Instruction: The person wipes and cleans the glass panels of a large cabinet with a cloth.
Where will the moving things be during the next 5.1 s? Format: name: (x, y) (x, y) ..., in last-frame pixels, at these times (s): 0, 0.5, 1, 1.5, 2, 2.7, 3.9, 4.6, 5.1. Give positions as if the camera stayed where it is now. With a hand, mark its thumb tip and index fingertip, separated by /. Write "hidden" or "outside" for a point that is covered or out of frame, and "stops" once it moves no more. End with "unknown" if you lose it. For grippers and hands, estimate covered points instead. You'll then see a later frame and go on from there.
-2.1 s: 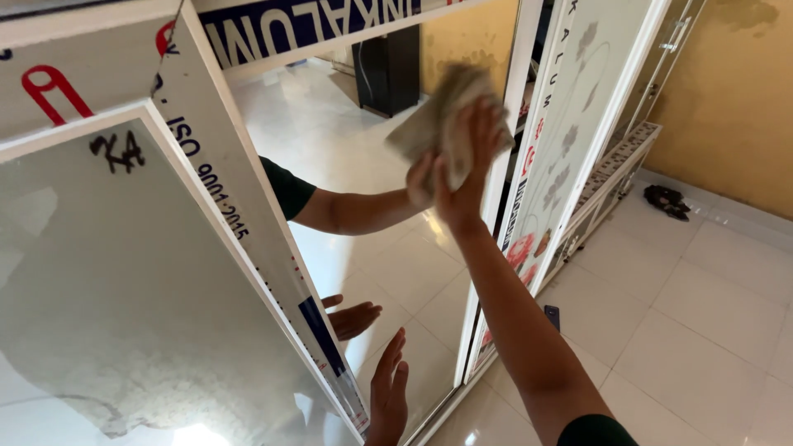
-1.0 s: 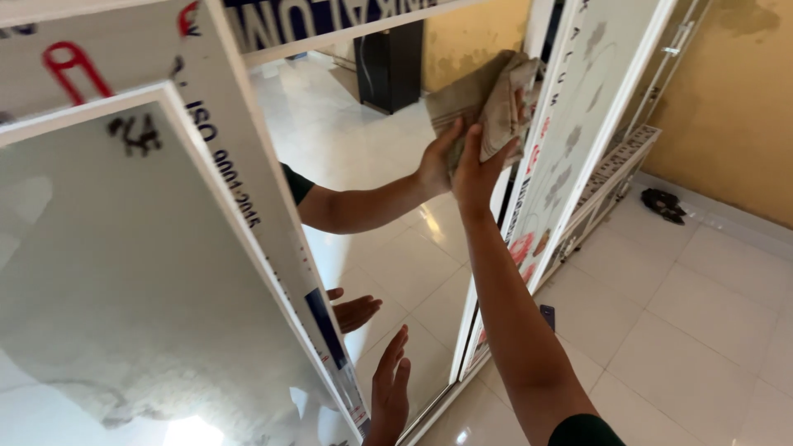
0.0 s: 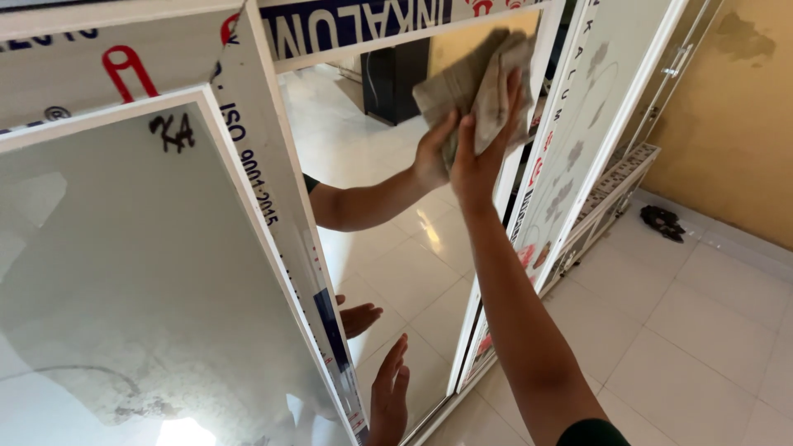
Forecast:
folded beige cloth: (504, 93) (378, 130) (385, 169) (425, 168) (469, 153) (428, 215) (404, 194) (389, 255) (368, 241)
right hand: (467, 116)/(517, 81) (332, 178)/(334, 117) (346, 213)/(333, 170) (384, 207)/(388, 158) (429, 183)/(453, 140) (381, 237)/(393, 204) (353, 243)/(358, 186) (363, 283)/(346, 258) (323, 293)/(323, 236)

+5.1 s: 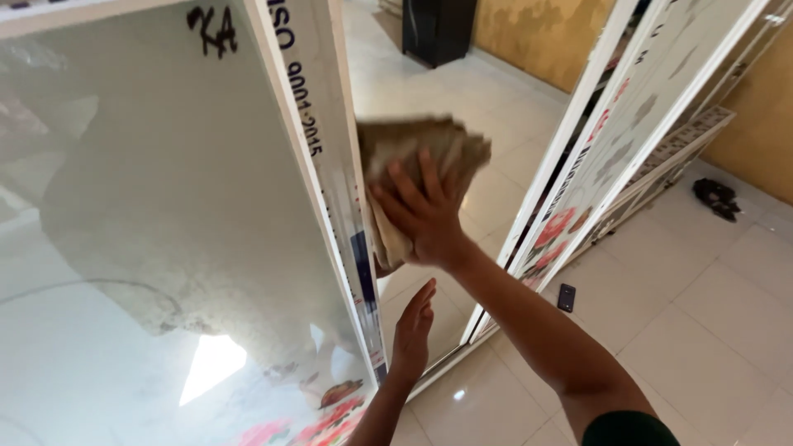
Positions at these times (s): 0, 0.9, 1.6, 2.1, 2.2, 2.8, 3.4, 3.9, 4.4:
folded beige cloth: (421, 188) (487, 143) (555, 119) (529, 205) (544, 180) (562, 146) (538, 114) (512, 212) (509, 192)
left hand: (429, 308)/(431, 284) (418, 308)/(420, 284) (422, 306)/(423, 281) (425, 298)/(427, 272) (427, 300)/(430, 274) (434, 305)/(441, 280) (426, 310)/(430, 286) (418, 314)/(424, 289) (413, 316)/(420, 292)
right hand: (369, 236)/(376, 178) (432, 178)/(449, 134) (485, 177)/(522, 136) (488, 203)/(530, 179) (515, 146)/(560, 120) (543, 147)/(577, 137) (503, 141)/(557, 113) (492, 218)/(514, 209) (485, 202)/(507, 192)

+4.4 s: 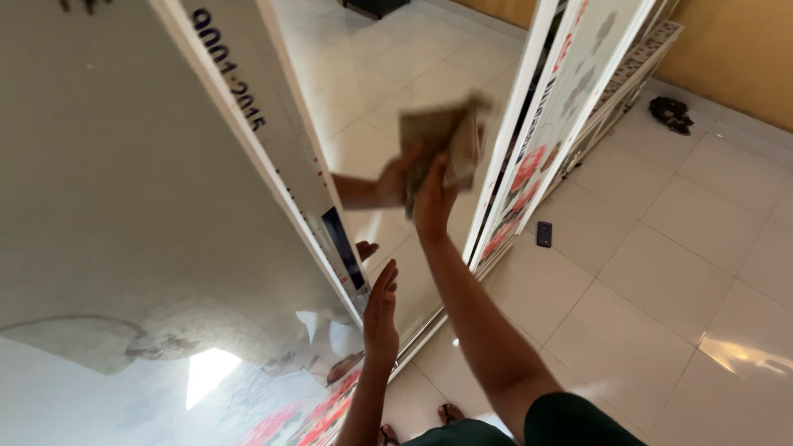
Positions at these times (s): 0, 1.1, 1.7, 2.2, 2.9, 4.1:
folded beige cloth: (463, 146) (399, 226) (399, 249) (416, 176) (451, 171) (481, 145)
left hand: (387, 290)/(391, 264) (390, 323)/(395, 298) (389, 325)/(403, 305) (402, 320)/(414, 299) (401, 311)/(412, 288) (401, 279)/(410, 254)
right hand: (441, 161)/(462, 146) (383, 258)/(361, 254) (390, 290)/(369, 285) (393, 224)/(385, 190) (418, 190)/(439, 154) (454, 158)/(489, 132)

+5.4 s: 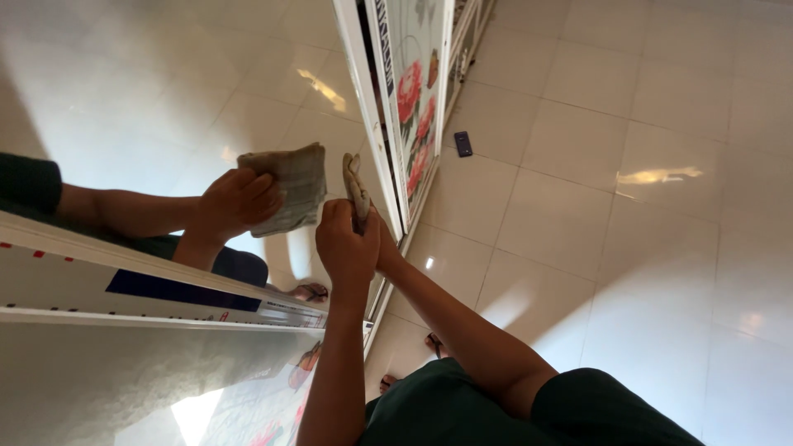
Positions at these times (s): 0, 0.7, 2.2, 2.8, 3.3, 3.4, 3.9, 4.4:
folded beige cloth: (356, 195) (368, 198) (321, 59) (350, 98) (200, 100) (250, 40) (218, 187) (325, 123)
left hand: (374, 209)/(358, 215) (390, 219)/(377, 200) (330, 270)/(324, 246) (320, 283)/(317, 258) (314, 284)/(315, 258) (313, 286)/(311, 260) (322, 275)/(318, 253) (320, 276)/(315, 253)
right hand: (347, 222)/(346, 204) (380, 215)/(363, 206) (304, 82)/(304, 72) (328, 113)/(333, 96) (151, 172)/(121, 105) (233, 103)/(218, 32) (204, 253)/(171, 186) (309, 148)/(339, 101)

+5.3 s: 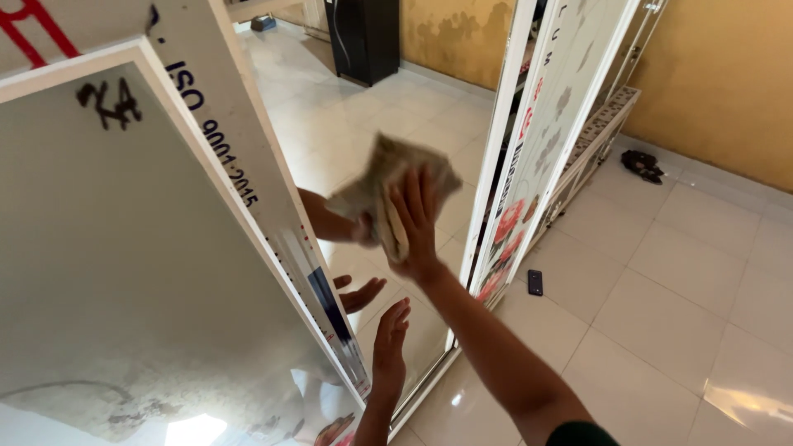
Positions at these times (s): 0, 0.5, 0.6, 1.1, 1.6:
folded beige cloth: (415, 198) (464, 177) (442, 196) (466, 95) (382, 154)
right hand: (373, 214)/(391, 189) (440, 196)/(462, 160) (422, 224)/(435, 179) (442, 118)/(469, 81) (334, 188)/(345, 146)

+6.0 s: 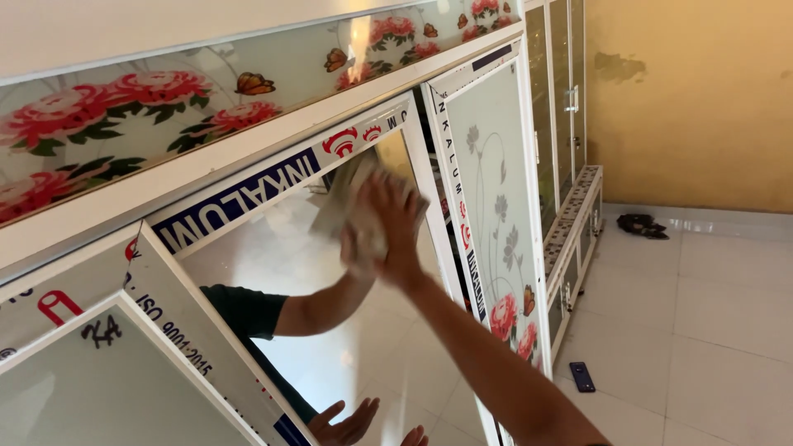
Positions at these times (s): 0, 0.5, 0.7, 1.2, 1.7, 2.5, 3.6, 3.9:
folded beige cloth: (384, 211) (387, 215) (397, 204) (321, 279) (287, 271) (305, 290) (310, 317) (298, 309)
right hand: (357, 231)/(366, 187) (366, 235)/(373, 194) (369, 231)/(385, 189) (311, 309)/(279, 275) (267, 326)/(227, 291) (284, 341)/(245, 315) (288, 364)/(252, 337) (280, 357)/(247, 317)

